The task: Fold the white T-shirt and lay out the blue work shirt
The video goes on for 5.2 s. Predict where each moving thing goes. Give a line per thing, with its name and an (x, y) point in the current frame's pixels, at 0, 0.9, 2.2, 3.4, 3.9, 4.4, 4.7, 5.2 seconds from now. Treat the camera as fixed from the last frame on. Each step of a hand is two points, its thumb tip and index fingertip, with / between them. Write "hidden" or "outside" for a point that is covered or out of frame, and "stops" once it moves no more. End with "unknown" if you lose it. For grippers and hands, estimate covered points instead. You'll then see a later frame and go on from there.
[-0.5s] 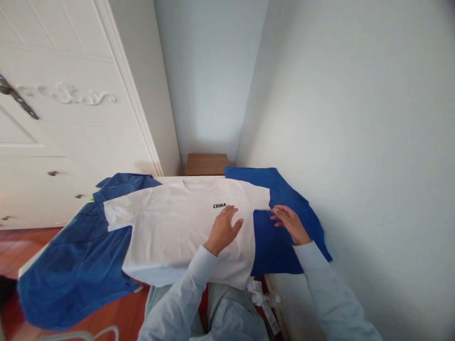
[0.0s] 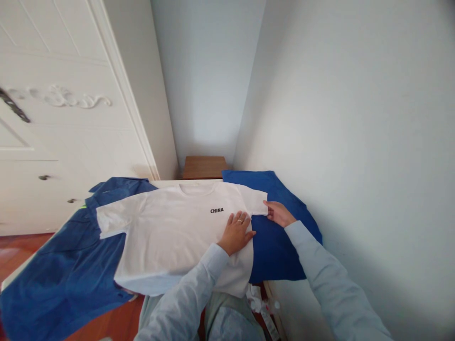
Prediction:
white T-shirt: (186, 233) (188, 233) (188, 233) (189, 233) (187, 233) (191, 235) (196, 236) (198, 237)
left hand: (254, 232)/(251, 219) (253, 233)/(251, 217) (242, 223)/(243, 226) (234, 221)/(237, 212) (236, 221)/(239, 216) (234, 225)/(236, 220) (178, 211)/(177, 205) (111, 220)/(103, 223)
right hand: (260, 202)/(265, 206) (235, 210)/(230, 204) (232, 198)/(228, 192) (235, 191)/(234, 193) (236, 189)/(236, 192) stops

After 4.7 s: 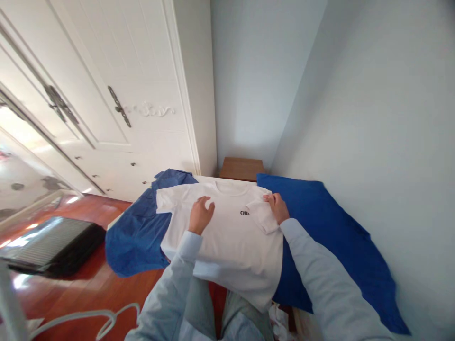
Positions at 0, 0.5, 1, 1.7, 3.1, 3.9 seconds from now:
left hand: (212, 204)/(211, 199) (165, 200)/(160, 201) (160, 198)/(159, 197) (197, 211)/(196, 202) stops
right hand: (268, 194)/(269, 199) (269, 195)/(271, 200) (270, 194)/(271, 199) (270, 195)/(270, 200) (190, 196)/(192, 188) (213, 220)/(215, 207)

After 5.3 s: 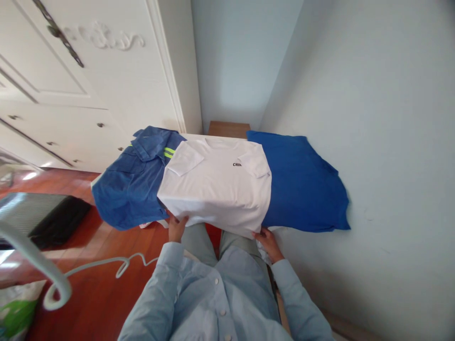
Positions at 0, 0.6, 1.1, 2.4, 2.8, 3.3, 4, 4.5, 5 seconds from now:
white T-shirt: (216, 184) (214, 195) (215, 200) (215, 200) (215, 199) (215, 213) (215, 189) (215, 179) (220, 163)
right hand: (252, 232)/(252, 230) (256, 245)/(253, 238) (259, 256)/(261, 245) (268, 258)/(269, 254) (265, 261)/(269, 242) (301, 244)/(292, 233) (300, 187)/(294, 180) (290, 152)/(284, 151) (277, 125)/(277, 125)

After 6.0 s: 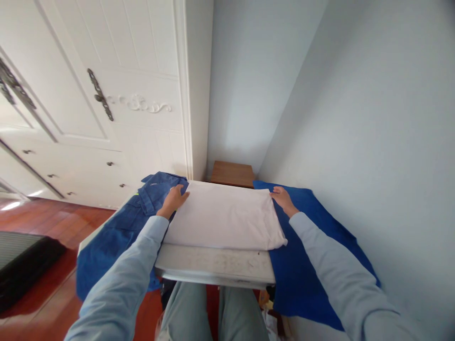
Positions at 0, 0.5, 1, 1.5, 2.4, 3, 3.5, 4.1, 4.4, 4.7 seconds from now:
left hand: (188, 193)/(185, 188) (179, 228)/(170, 218) (167, 231)/(167, 223) (169, 230)/(168, 224) stops
right hand: (269, 194)/(270, 190) (278, 240)/(281, 234) (291, 250)/(289, 243) (285, 243)/(284, 230) (285, 233)/(286, 227) (289, 255)/(284, 230) (293, 255)/(287, 235) (255, 249)/(252, 231) (266, 254)/(262, 236) (274, 255)/(271, 236)

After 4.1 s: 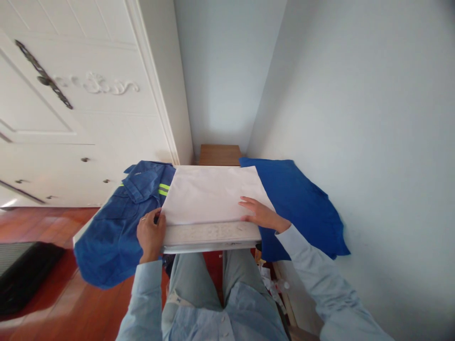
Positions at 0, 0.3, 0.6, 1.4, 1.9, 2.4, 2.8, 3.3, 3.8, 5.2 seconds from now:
white T-shirt: (217, 193) (217, 193) (217, 192) (218, 193) (218, 193) (219, 193) (219, 194) (221, 192) (249, 192) (313, 157)
left hand: (162, 214)/(161, 210) (161, 215)/(162, 209) (161, 215)/(161, 210) (169, 230)/(172, 223) (179, 227)/(182, 218) (175, 215)/(173, 214) (173, 208)/(175, 206) (177, 201)/(175, 197) (203, 191)/(202, 188) unknown
right hand: (242, 217)/(239, 202) (252, 219)/(249, 205) (259, 218)/(256, 204) (268, 199)/(267, 194) (261, 182)/(261, 186) (251, 169)/(250, 171) (244, 169)/(246, 171) (251, 164)/(252, 166) (287, 160)/(288, 162) (377, 135)/(379, 135)

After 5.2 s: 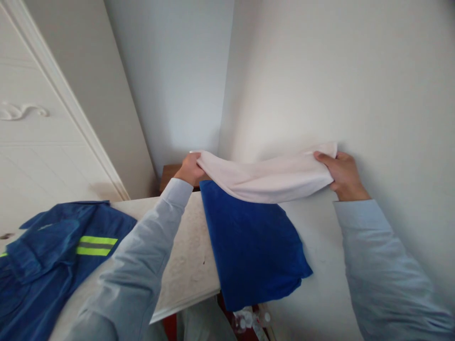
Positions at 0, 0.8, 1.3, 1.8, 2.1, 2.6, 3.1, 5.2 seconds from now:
white T-shirt: (264, 180) (251, 217) (248, 218) (247, 217) (250, 225) (254, 229) (251, 234) (247, 238)
right hand: (310, 158)/(312, 157) (293, 223)/(294, 221) (292, 234)/(292, 234) (285, 228)/(286, 226) (284, 243)/(285, 237) (290, 238)/(291, 232) (296, 236)/(292, 235) (231, 190)/(230, 186)

